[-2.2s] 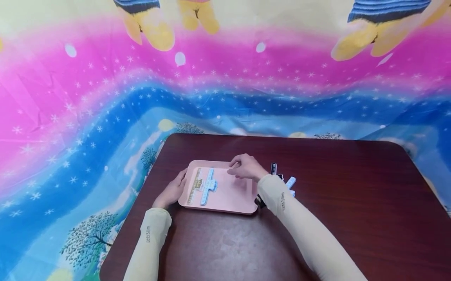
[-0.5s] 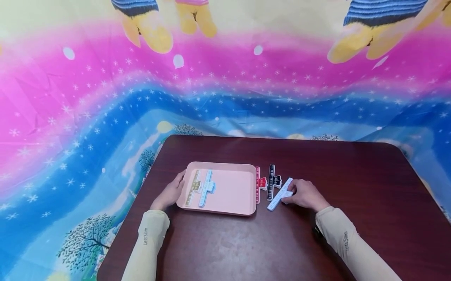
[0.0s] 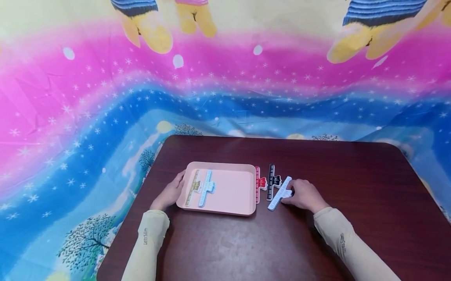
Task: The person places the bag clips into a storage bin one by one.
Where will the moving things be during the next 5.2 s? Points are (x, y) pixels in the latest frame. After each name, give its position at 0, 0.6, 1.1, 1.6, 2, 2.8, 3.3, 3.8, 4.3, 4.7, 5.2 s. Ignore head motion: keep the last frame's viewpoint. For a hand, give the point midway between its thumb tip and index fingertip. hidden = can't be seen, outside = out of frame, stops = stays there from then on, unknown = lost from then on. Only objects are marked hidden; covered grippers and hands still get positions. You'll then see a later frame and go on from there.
light blue bag clip: (280, 193) (284, 186) (285, 178) (287, 178) (285, 180) (280, 180) (278, 179) (272, 178) (262, 178) (256, 179) (250, 178)
right hand: (287, 198) (292, 190) (292, 179) (295, 177) (295, 179) (289, 180) (287, 179) (279, 178) (271, 179) (264, 178) (258, 178)

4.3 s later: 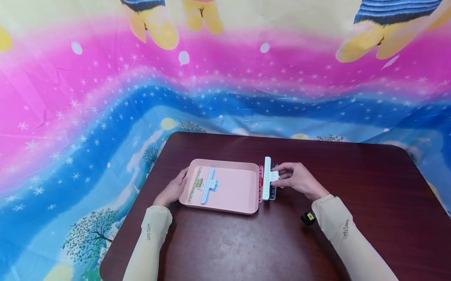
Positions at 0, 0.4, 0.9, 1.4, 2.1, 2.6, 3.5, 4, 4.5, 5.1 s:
light blue bag clip: (268, 178) (262, 178) (256, 177) (245, 177) (234, 177) (229, 177) (219, 180) (222, 183) stops
right hand: (275, 178) (268, 178) (262, 178) (251, 178) (240, 179) (234, 178) (225, 180) (227, 184) stops

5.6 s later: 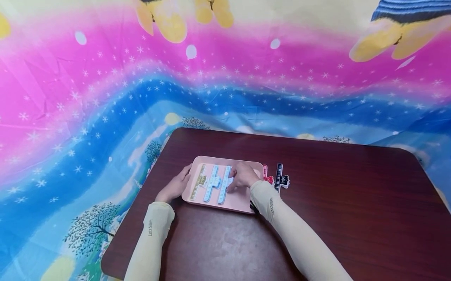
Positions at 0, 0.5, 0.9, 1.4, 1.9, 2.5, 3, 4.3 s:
right hand: (231, 186) (231, 186) (231, 186) (230, 186) (230, 186) (243, 174) (275, 169) (288, 181)

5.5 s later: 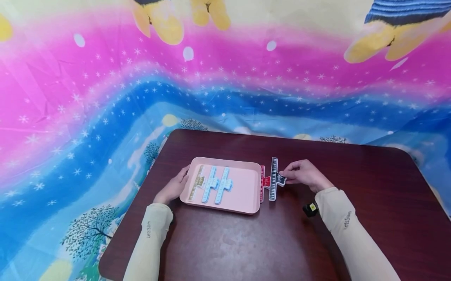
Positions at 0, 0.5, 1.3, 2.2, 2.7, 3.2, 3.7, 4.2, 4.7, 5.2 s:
black piano-pattern bag clip: (275, 179) (264, 181) (249, 183) (241, 184) (239, 185) (238, 186) stops
right hand: (283, 176) (272, 178) (259, 179) (249, 182) (248, 182) stops

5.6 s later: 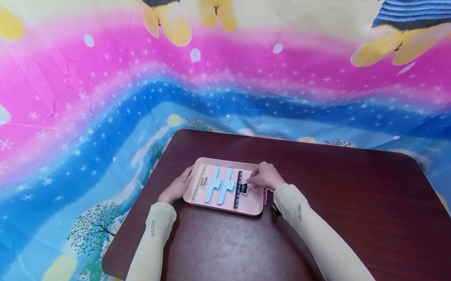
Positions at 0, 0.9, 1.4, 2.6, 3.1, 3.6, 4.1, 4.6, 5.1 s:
red piano-pattern bag clip: (265, 194) (265, 194) (269, 185) (272, 186) (278, 182) (279, 179) (274, 179) (266, 181) (261, 182)
right hand: (251, 183) (277, 180) (275, 185) (276, 184) (283, 180) (284, 177) (278, 176) (272, 179) (267, 181)

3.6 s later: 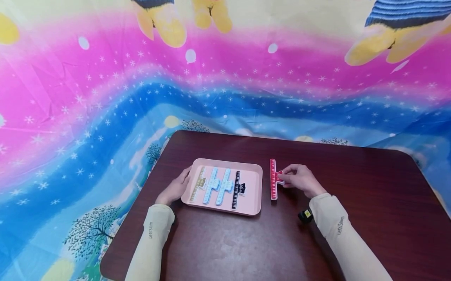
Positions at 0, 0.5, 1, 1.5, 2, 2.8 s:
red piano-pattern bag clip: (274, 179) (269, 179) (261, 181) (257, 182) (252, 184) (250, 185)
right hand: (282, 176) (276, 176) (269, 178) (264, 180) (260, 181) (258, 182)

